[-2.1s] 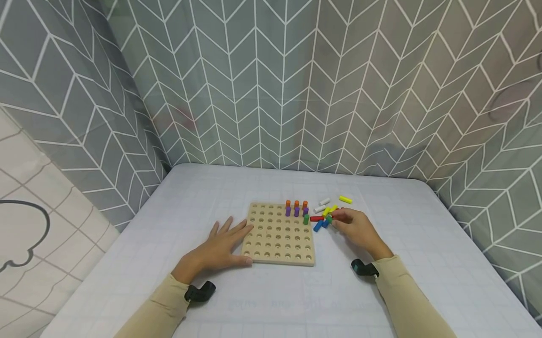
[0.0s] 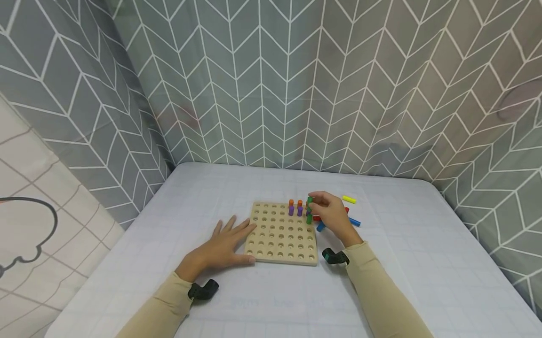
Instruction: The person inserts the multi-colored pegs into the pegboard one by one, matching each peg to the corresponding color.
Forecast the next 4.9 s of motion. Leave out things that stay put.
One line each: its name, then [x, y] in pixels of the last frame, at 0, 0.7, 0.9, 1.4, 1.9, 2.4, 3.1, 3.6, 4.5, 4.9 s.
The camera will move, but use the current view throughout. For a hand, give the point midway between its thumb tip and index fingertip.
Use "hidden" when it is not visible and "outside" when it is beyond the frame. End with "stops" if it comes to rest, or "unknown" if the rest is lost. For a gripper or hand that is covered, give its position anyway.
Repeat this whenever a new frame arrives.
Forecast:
green peg: [309, 204] [304, 211] [303, 212] [300, 216] stops
right hand: [308, 201] [301, 208] [301, 208] [299, 214] [298, 216] [299, 217] [341, 208] [356, 212] [352, 220] [352, 218]

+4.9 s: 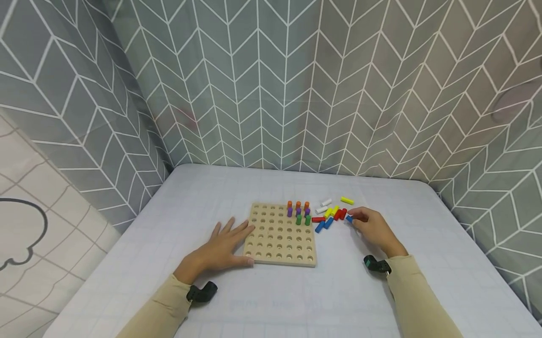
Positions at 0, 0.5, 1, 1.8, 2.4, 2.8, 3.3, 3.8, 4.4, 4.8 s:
blue peg: [350, 220] [346, 217] [335, 219] [315, 220] [310, 224] [309, 225] stops
right hand: [350, 219] [344, 214] [334, 216] [312, 218] [307, 224] [306, 225] [306, 225] [306, 227] [322, 215] [332, 213]

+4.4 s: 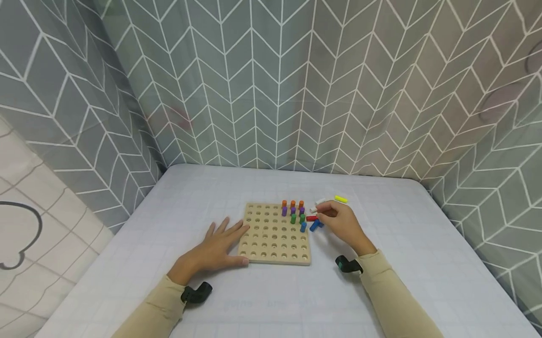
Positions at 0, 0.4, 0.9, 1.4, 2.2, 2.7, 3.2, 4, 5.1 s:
blue peg: [321, 224] [321, 224] [321, 224] [322, 223] [323, 224] [323, 222] [320, 218] [320, 214] [310, 207]
right hand: [316, 214] [326, 212] [325, 218] [323, 223] [321, 229] [321, 226] [318, 217] [319, 209] [307, 206]

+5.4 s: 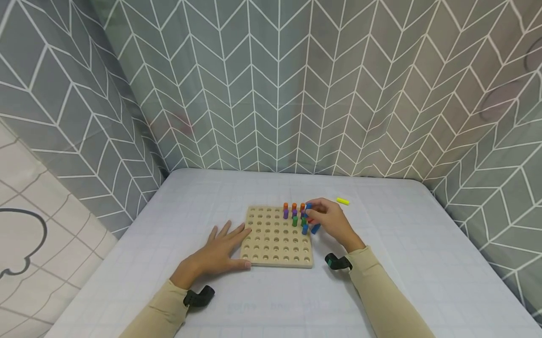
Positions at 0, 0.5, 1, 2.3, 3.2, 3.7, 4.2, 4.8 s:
blue peg: [307, 209] [301, 217] [296, 224] [295, 228] stops
right hand: [305, 209] [298, 216] [294, 226] [293, 230] [314, 220] [315, 228] [319, 232] [319, 227]

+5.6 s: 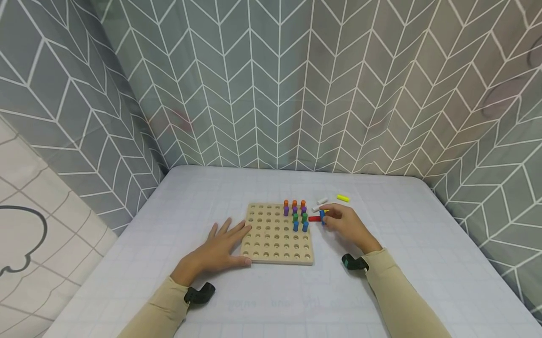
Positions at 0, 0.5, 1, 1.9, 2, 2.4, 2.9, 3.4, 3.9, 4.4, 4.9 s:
blue peg: [323, 217] [322, 214] [319, 210] [306, 209] [306, 209] [299, 210] [293, 214] [287, 218] [286, 223] stops
right hand: [321, 215] [322, 212] [319, 207] [304, 208] [302, 207] [298, 210] [291, 213] [284, 218] [283, 223] stops

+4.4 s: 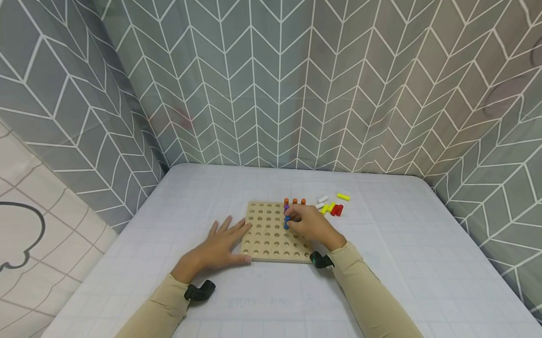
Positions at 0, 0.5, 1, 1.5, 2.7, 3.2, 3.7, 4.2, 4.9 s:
red peg: [340, 210] [340, 210] [340, 210] [340, 210] [340, 209] [337, 210] [325, 218] [317, 225] [308, 231]
right hand: [284, 223] [284, 223] [300, 210] [333, 204] [340, 208] [339, 207] [325, 215] [315, 226] [307, 232]

